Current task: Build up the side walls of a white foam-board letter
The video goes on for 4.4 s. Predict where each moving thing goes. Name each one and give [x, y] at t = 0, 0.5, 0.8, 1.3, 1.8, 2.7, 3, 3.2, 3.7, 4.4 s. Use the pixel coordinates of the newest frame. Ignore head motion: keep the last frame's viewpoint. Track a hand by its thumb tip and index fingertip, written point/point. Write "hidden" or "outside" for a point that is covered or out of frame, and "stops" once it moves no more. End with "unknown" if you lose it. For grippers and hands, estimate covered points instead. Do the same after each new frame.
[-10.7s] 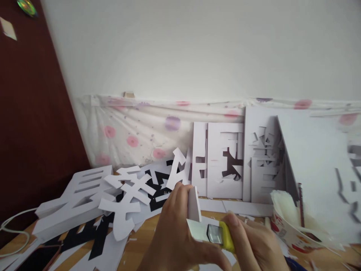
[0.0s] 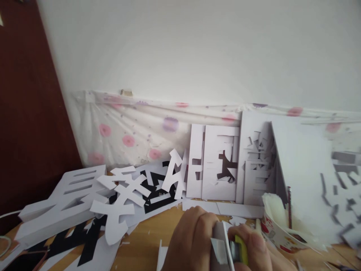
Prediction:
yellow utility knife: hidden [247, 221] [234, 215] outside [196, 257] [183, 257] [181, 256] [182, 257] [180, 258] [176, 255]
small rectangular white foam-board piece: [221, 245] [238, 232] [220, 237] [206, 253] [188, 259] [171, 265] [169, 267] [170, 267] [167, 259] [165, 262]
left hand: [230, 246]/[219, 226] [243, 221]/[243, 227] [207, 195]/[233, 224] [184, 194]/[208, 212] unknown

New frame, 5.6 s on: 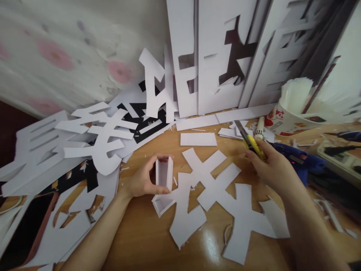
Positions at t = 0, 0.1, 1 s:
yellow utility knife: [253, 145] [252, 147] [256, 161]

